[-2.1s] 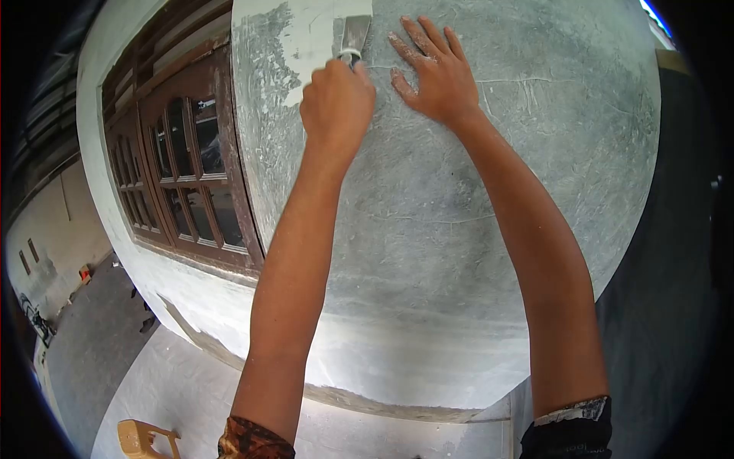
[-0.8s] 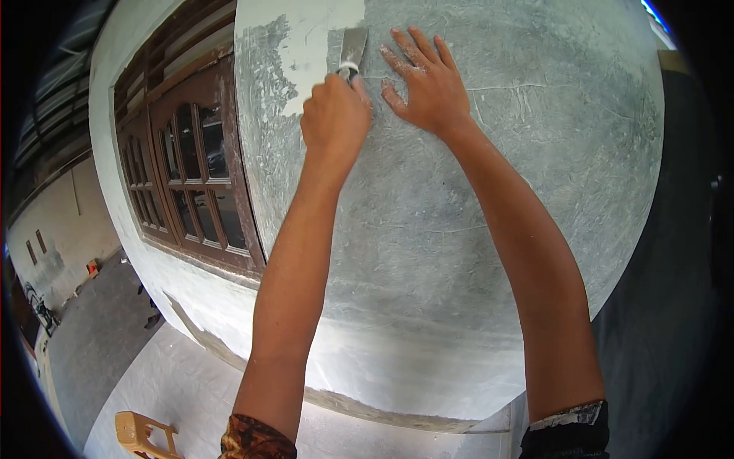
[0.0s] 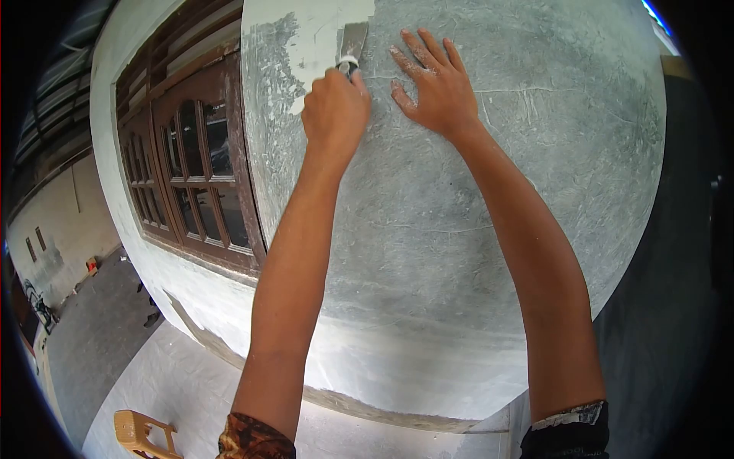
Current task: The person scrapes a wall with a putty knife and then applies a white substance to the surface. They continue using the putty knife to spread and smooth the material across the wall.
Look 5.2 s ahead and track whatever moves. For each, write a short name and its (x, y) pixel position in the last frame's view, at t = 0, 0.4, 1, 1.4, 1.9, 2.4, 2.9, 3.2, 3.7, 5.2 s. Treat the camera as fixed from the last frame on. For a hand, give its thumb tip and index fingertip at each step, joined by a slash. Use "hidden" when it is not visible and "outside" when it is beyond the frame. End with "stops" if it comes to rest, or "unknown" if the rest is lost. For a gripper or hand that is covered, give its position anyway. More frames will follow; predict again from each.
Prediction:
metal putty knife with black handle: (350, 57) (346, 63) (344, 75) (340, 76) (336, 64) (339, 63) (342, 75) (341, 65) (345, 68) (361, 69)
left hand: (359, 78)/(340, 93) (358, 80)/(337, 93) (353, 93)/(335, 107) (350, 95)/(330, 108) (346, 82)/(327, 96) (348, 81)/(330, 95) (349, 95)/(333, 104) (348, 84)/(333, 94) (351, 89)/(337, 98) (370, 85)/(354, 98)

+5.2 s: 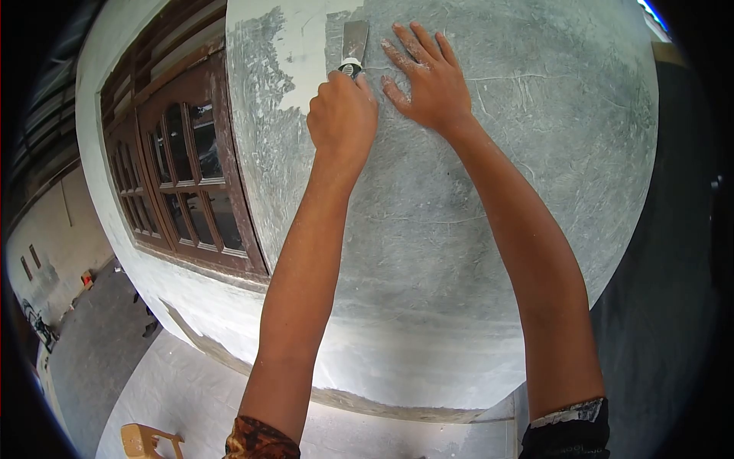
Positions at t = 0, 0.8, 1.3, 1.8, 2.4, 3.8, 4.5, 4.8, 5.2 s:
metal putty knife with black handle: (352, 60) (347, 105) (337, 76) (332, 48) (333, 63) (329, 39) (331, 46) stops
left hand: (362, 76)/(346, 91) (354, 127)/(339, 141) (346, 99)/(330, 112) (342, 69)/(325, 79) (341, 80)/(326, 95) (336, 56)/(319, 71) (339, 63)/(318, 76) (338, 68)/(317, 82) (340, 61)/(317, 72)

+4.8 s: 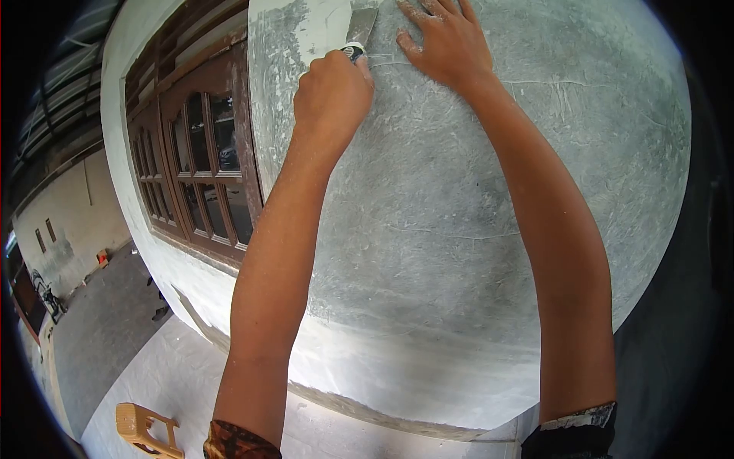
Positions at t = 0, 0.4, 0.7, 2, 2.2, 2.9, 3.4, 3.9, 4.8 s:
metal putty knife with black handle: (356, 42) (357, 38) (357, 39) (366, 35) (365, 26) (365, 19) (366, 24) (371, 31) (375, 20)
left hand: (362, 61)/(340, 76) (364, 53)/(340, 64) (362, 55)/(342, 65) (378, 49)/(350, 61) (378, 44)/(349, 54) (376, 40)/(348, 47) (375, 38)/(345, 50) (376, 39)/(348, 51) (386, 35)/(359, 45)

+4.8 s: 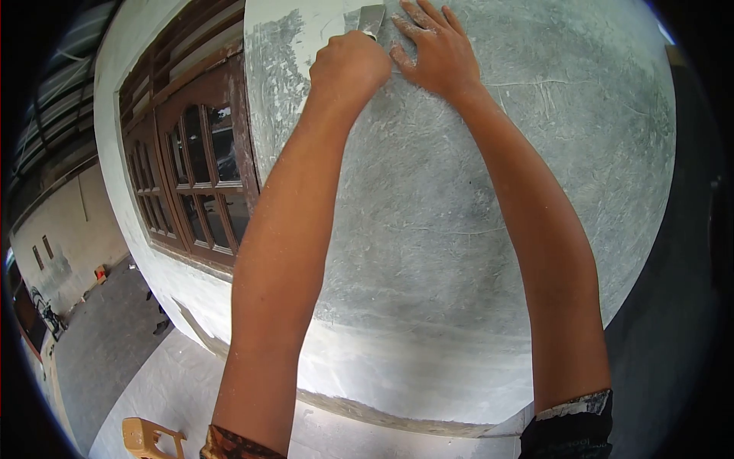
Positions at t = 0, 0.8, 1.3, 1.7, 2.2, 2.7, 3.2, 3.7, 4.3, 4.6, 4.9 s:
metal putty knife with black handle: (368, 32) (372, 25) (366, 34) (359, 38) (348, 51) (345, 52) (358, 43) (385, 41) (376, 32) (382, 28) (383, 36)
left hand: (379, 46)/(354, 56) (382, 43)/(361, 56) (381, 50)/(357, 63) (371, 53)/(350, 71) (358, 66)/(343, 82) (354, 73)/(349, 82) (361, 57)/(356, 69) (377, 32)/(359, 51) (337, 51)/(332, 17) stops
right hand: (396, 50)/(400, 15) (397, 49)/(399, 14) (396, 51)/(400, 18) (397, 45)/(396, 20) (397, 48)/(394, 20) (388, 58)/(388, 25) (386, 68)/(391, 38) (374, 70)/(401, 46) (373, 59)/(389, 36) (379, 49)/(394, 29) (382, 56)/(394, 36)

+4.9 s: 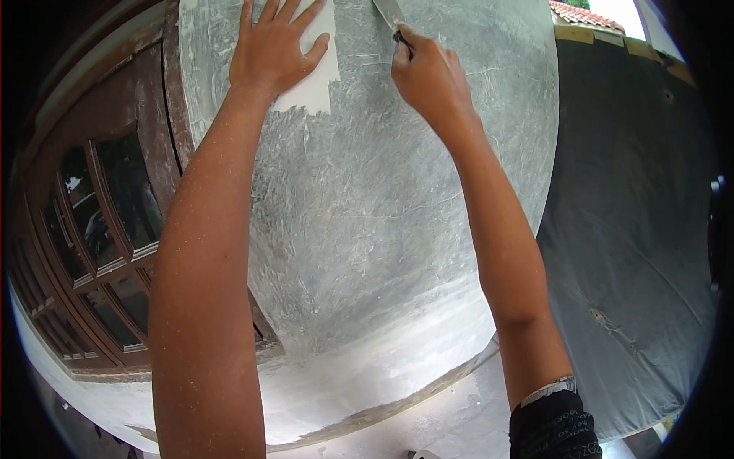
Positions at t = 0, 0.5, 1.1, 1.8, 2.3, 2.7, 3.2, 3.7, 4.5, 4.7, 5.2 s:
metal putty knife with black handle: (397, 28) (394, 17) (395, 35) (393, 25) (390, 26) (390, 31) (386, 17) (384, 23) (382, 33) (378, 14) (377, 15)
right hand: (402, 47)/(400, 29) (399, 38)/(400, 24) (400, 60)/(397, 44) (396, 44)/(396, 26) (395, 50)/(396, 34) (395, 54)/(393, 37) (392, 42)/(387, 25) (390, 45)/(389, 30) (387, 54)/(384, 36) (382, 34)/(383, 17) (381, 39)/(382, 24)

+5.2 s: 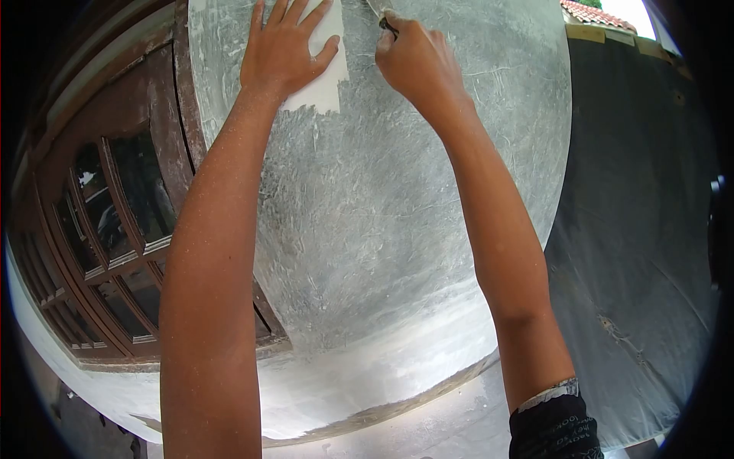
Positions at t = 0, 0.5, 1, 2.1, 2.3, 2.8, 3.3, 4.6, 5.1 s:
metal putty knife with black handle: (384, 15) (383, 30) (380, 20) (377, 34) (371, 12) (371, 29) (371, 22) (362, 8) (377, 34)
right hand: (389, 39)/(390, 24) (388, 57)/(388, 37) (383, 42)/(385, 24) (381, 62)/(379, 40) (375, 35)/(375, 18) (378, 60)/(377, 34) (377, 53)/(376, 27) (364, 31)/(364, 17) (381, 67)/(385, 38)

